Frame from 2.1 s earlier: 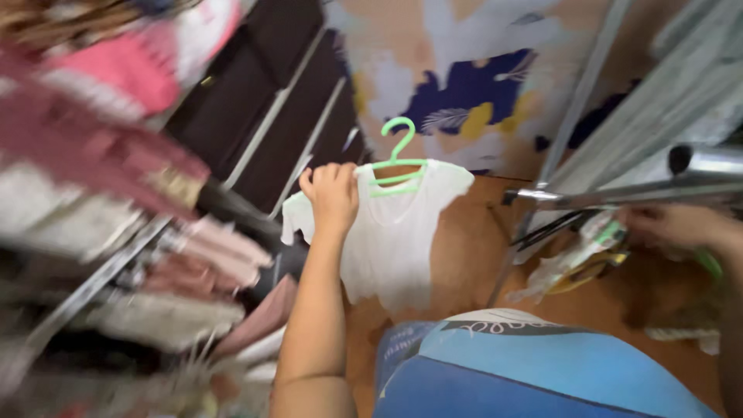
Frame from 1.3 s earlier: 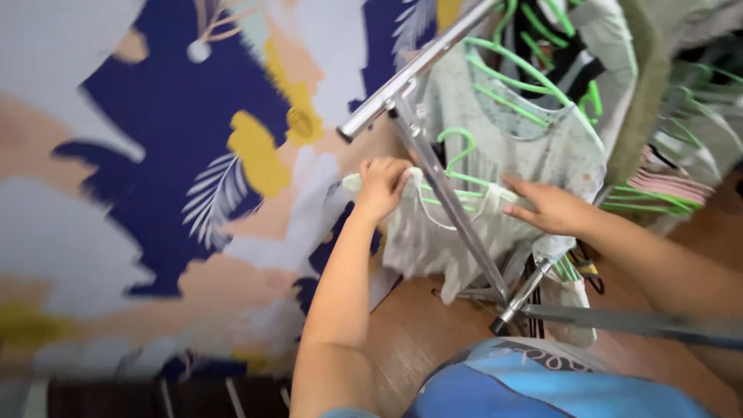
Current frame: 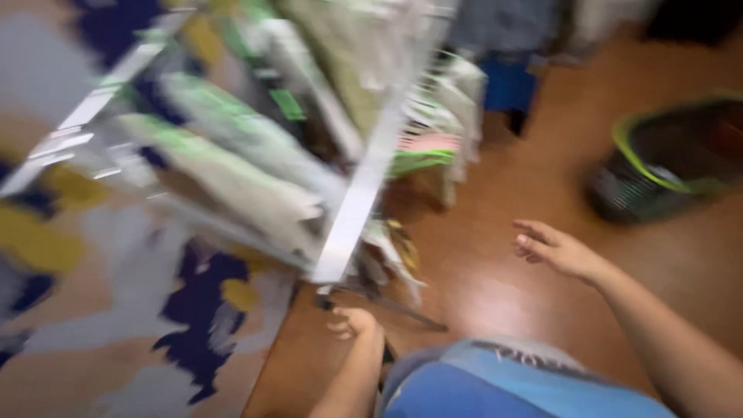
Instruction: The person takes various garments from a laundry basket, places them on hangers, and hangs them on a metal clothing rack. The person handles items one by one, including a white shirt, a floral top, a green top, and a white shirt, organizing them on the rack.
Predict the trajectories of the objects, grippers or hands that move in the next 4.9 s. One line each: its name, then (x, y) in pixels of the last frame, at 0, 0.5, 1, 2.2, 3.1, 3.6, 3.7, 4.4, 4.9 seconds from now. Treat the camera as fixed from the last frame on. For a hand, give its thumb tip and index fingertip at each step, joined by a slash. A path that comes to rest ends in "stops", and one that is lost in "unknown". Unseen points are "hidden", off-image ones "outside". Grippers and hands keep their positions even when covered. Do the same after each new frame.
pink floral top: hidden hidden (680, 118) (626, 184) outside (690, 66) (660, 78) (521, 122) (497, 161)
left hand: (366, 284)/(364, 283) (613, 209)/(627, 224) (639, 160)/(650, 181) (660, 164)/(664, 181) (735, 76)/outside (649, 92)/(647, 90) (604, 118)/(599, 111) (458, 195)/(454, 195) (472, 191)/(476, 189)
right hand: (523, 236)/(515, 221) (676, 260)/(669, 244) (706, 196)/(706, 199) (626, 221)/(627, 225) outside (691, 37)/(670, 48) (673, 46)/(661, 60) (571, 77)/(564, 73) (478, 151)/(467, 152)

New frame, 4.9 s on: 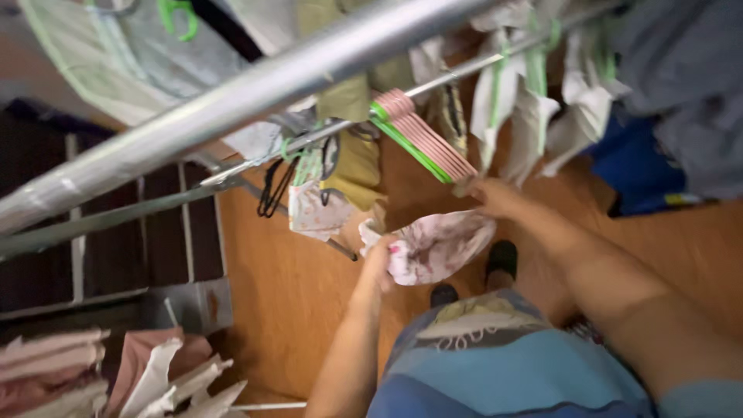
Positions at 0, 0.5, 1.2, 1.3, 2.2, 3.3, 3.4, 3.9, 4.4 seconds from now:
pink floral top: (432, 246) (389, 255) (394, 242) (388, 244) (468, 255) (526, 270) (545, 284) (657, 288) outside
green plastic hanger: hidden (399, 133) (409, 170) (429, 190) (508, 239) (533, 269) (548, 284) outside outside
left hand: (396, 236)/(404, 238) (385, 254)/(387, 251) (378, 227)/(373, 219) (372, 227)/(366, 220) (467, 243)/(467, 228) (497, 267)/(499, 255) (513, 275)/(521, 261) (619, 195)/(626, 132) (682, 177)/(676, 122)
right hand: (474, 205)/(469, 194) (425, 157)/(427, 149) (448, 170)/(455, 162) (488, 197)/(492, 184) (537, 305)/(521, 294) (581, 312)/(593, 273) (594, 338)/(609, 282) outside outside

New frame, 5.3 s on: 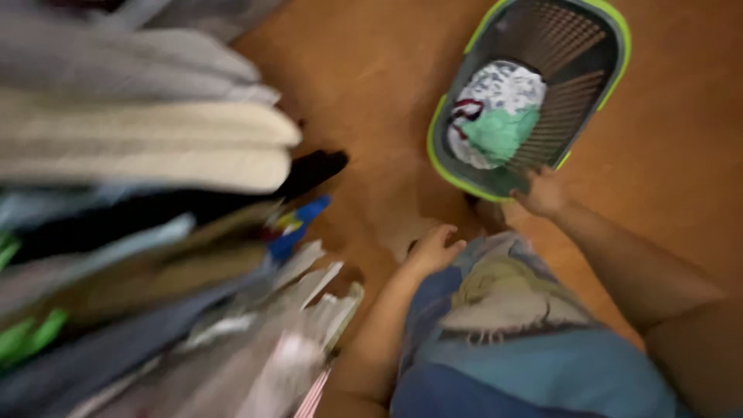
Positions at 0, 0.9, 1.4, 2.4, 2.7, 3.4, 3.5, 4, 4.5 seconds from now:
mint green top: (502, 134) (505, 130) (505, 130) (499, 167) (456, 190) (424, 385) outside outside (584, 363)
left hand: (464, 243)/(454, 227) (493, 192)/(491, 186) (490, 184)/(497, 186) (505, 195)/(503, 173) (451, 232)/(428, 202) outside outside outside outside
right hand: (513, 197)/(520, 177) (499, 157)/(500, 154) (506, 166)/(501, 159) (558, 109)/(514, 125) (461, 161)/(445, 162) (422, 376)/(400, 365) outside outside (659, 321)/(661, 327)

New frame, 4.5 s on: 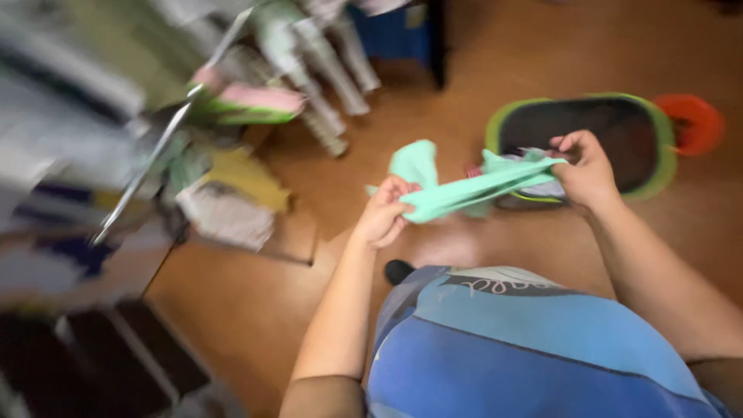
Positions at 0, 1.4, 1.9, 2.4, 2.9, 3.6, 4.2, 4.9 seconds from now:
mint green top: (470, 189) outside outside hidden hidden outside outside outside
left hand: (408, 209)/(402, 197) outside unknown
right hand: (552, 164)/(559, 146) outside unknown

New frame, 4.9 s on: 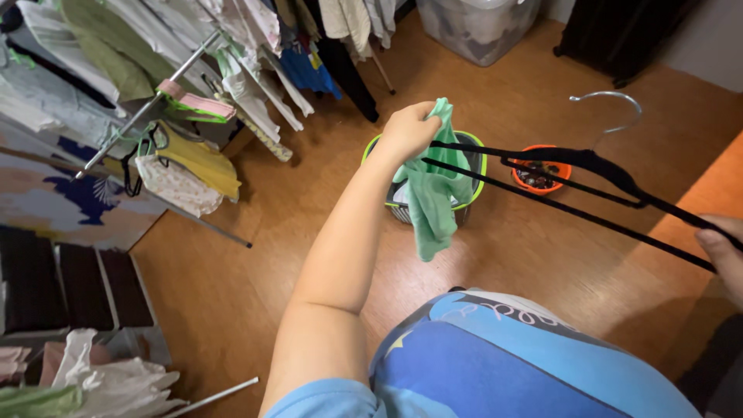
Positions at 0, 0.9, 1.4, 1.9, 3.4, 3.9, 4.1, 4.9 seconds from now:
mint green top: (435, 188) (397, 229) (229, 205) (200, 217) (189, 115) (177, 93) (167, 77) (166, 68)
black hanger with metal hook: (580, 174) (424, 187) (303, 180) (234, 178) (152, 41) (167, 77) (155, 74) (148, 24)
left hand: (437, 119)/(441, 106) (392, 157)/(399, 143) (259, 191)/(238, 176) (188, 181)/(185, 173) (126, 80)/(126, 87) (117, 93)/(107, 99) (113, 89)/(100, 93) (97, 78)/(94, 75)
right hand: (704, 233)/(692, 235) (493, 220)/(493, 207) (374, 214)/(374, 201) (291, 193)/(291, 186) (238, 111)/(227, 100) (246, 70)/(242, 65) (224, 51)/(222, 50) (212, 28)/(222, 35)

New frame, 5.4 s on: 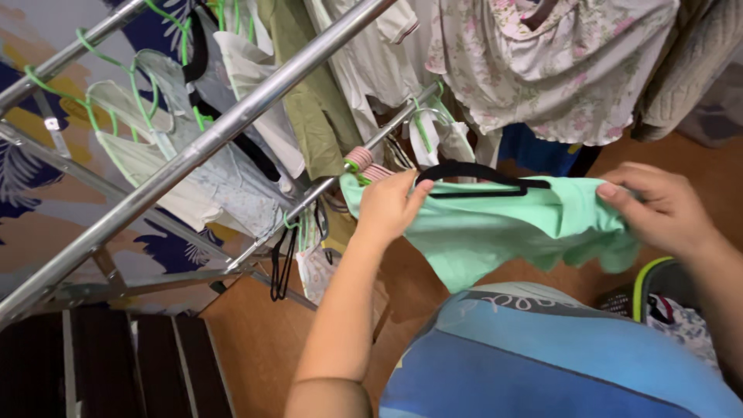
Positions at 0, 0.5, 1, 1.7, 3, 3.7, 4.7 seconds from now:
mint green top: (499, 226) (505, 224) (486, 240) (493, 227) (579, 153) (529, 79) (522, 93)
black hanger with metal hook: (467, 176) (469, 168) (454, 191) (484, 176) (546, 110) outside (495, 25)
left hand: (429, 186)/(417, 184) (434, 181)/(410, 184) (423, 196)/(401, 186) (460, 181)/(435, 179) (515, 118)/(494, 110) (388, 26)/(382, 30) (421, 22)/(418, 17)
right hand: (606, 192)/(600, 192) (597, 207)/(603, 166) (625, 194)/(602, 183) (553, 215)/(555, 205) (705, 122)/(707, 97) (648, 30)/(653, 18) (647, 110)/(655, 86)

